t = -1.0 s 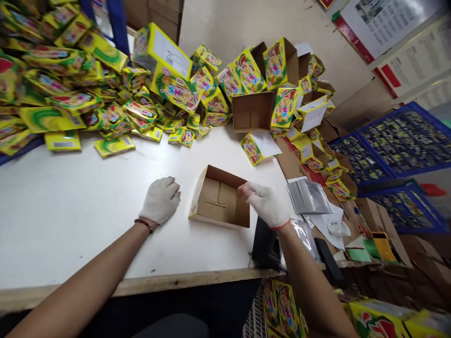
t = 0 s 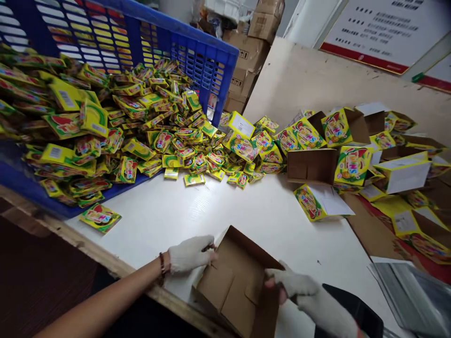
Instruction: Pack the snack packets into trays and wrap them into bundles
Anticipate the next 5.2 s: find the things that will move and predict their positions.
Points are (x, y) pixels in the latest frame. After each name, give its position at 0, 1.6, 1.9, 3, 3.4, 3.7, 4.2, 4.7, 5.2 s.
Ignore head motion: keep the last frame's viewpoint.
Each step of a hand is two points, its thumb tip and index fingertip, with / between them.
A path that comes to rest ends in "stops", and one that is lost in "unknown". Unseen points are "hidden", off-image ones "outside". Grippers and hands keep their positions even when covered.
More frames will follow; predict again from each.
yellow cardboard tray: (238, 282) (256, 286) stops
yellow snack packet: hidden hidden hidden (258, 281) (268, 282) (260, 287) (253, 285) (253, 286) (234, 300)
left hand: (218, 254)/(211, 254) (144, 158)/(146, 158) (157, 163)/(160, 164) (257, 258)/(261, 248) (251, 301)/(260, 249) (247, 298)/(256, 256) (250, 300)/(257, 271) (265, 304)/(262, 291) (206, 300)/(209, 281)
right hand: (286, 289)/(283, 297) (228, 173)/(224, 172) unknown

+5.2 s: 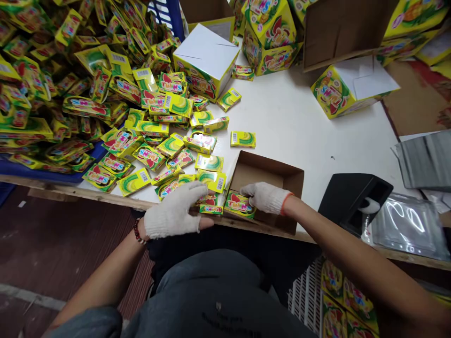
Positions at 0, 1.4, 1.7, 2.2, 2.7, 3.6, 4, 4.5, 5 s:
yellow snack packet: hidden (239, 172) (238, 173) (242, 179) (236, 190) stops
yellow snack packet: hidden (187, 195) (185, 188) (205, 176) (217, 170) (235, 179) (234, 182) (242, 173) (242, 173)
yellow snack packet: (211, 180) (211, 180) (211, 180) (211, 180) (211, 180) (211, 180) (206, 184) (214, 165) (242, 168)
left hand: (210, 212)/(211, 199) (188, 171)/(186, 166) (197, 198)/(182, 180) (201, 182)/(195, 175) (211, 178)/(202, 169) (215, 185)/(205, 169) (206, 194)/(203, 179) (215, 177)/(208, 162) (240, 185)/(235, 163)
right hand: (252, 201)/(241, 201) (250, 184)/(245, 172) (252, 182)/(245, 172) (256, 191)/(249, 175) (245, 186)/(240, 187) (245, 176)/(239, 174) (248, 190)/(240, 180) (249, 187)/(236, 181) unknown

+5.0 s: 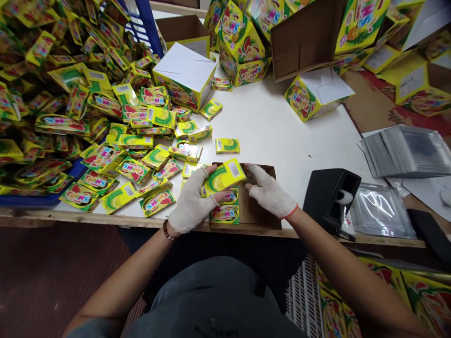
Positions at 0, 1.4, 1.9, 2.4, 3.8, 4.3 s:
yellow snack packet: (224, 176) (253, 216) stops
yellow snack packet: hidden (197, 205) (260, 194) hidden (255, 197) (255, 197)
yellow snack packet: hidden (198, 188) (203, 188) (193, 187) (251, 179) (251, 180)
left hand: (226, 191)/(221, 170) (191, 206)/(186, 206) (209, 191)/(206, 189) (197, 194)/(195, 182) (238, 203)/(236, 202) (205, 175)/(200, 161)

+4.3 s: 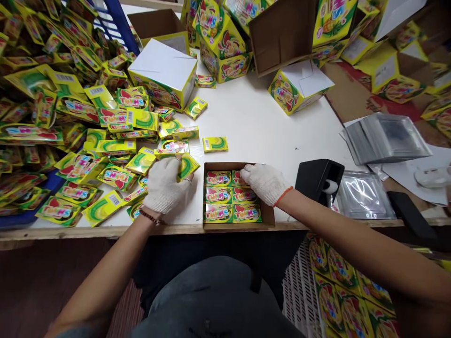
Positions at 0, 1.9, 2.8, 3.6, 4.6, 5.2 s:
yellow snack packet: (186, 166) (231, 198) (236, 187) (217, 199) (222, 197) hidden
yellow snack packet: (144, 209) (144, 209) (144, 209) hidden (249, 212) (250, 216)
yellow snack packet: hidden (126, 201) (126, 201) (126, 201) (159, 204) (219, 189)
left hand: (192, 176)/(186, 162) (231, 212)/(237, 189) (205, 195)/(204, 187) unknown
right hand: (250, 178)/(244, 177) (244, 172)/(234, 173) (234, 190)/(235, 176) (226, 204)/(226, 209) (247, 210)/(245, 207) (232, 204)/(225, 194)

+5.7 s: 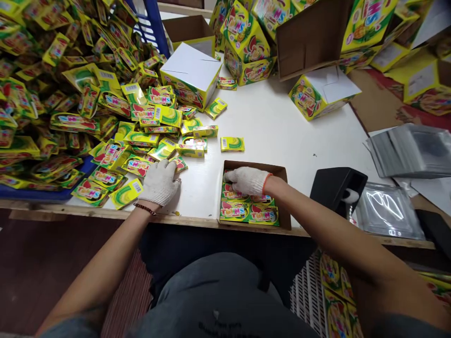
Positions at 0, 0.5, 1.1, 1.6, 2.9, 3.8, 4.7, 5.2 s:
yellow snack packet: (178, 164) (181, 173) (250, 168) (258, 191) hidden hidden hidden hidden
yellow snack packet: (192, 146) (192, 146) (192, 146) (192, 146) (192, 146) (217, 152) (229, 174) hidden
left hand: (177, 179)/(176, 173) (187, 179)/(175, 171) (251, 190)/(247, 177) (240, 199)/(240, 196) (214, 175)/(223, 166) (226, 164)/(216, 142) (238, 206)/(237, 191) (266, 204)/(271, 180)
right hand: (234, 185)/(226, 183) (236, 186)/(233, 187) (261, 172)/(256, 172) (260, 194)/(253, 186) (243, 179)/(238, 179) (229, 177)/(220, 168) (260, 170)/(254, 171) (274, 165)/(267, 167)

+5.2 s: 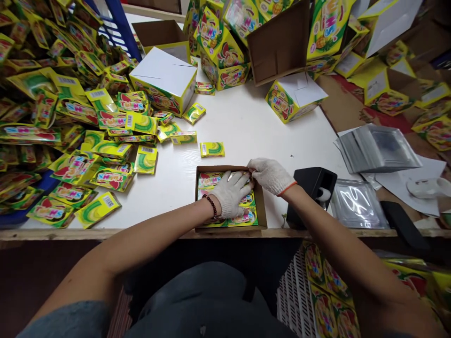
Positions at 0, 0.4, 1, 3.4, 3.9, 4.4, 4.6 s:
yellow snack packet: (146, 160) (146, 160) (159, 159) hidden hidden hidden hidden
yellow snack packet: hidden hidden hidden (168, 177) (216, 189) (208, 185) (209, 184)
yellow snack packet: hidden hidden hidden (119, 176) (119, 176) (147, 174) (154, 177)
left hand: (250, 211)/(254, 186) (248, 210)/(246, 197) (162, 167)/(157, 153) (163, 184)/(163, 184) (195, 194)/(204, 180) (157, 183)/(145, 171) (164, 189)/(156, 174)
right hand: (255, 171)/(249, 174) (228, 155)/(224, 156) (228, 165)/(221, 145) (226, 208)/(222, 208) (221, 188)/(215, 185) (219, 196)/(209, 181) (222, 192)/(215, 180)

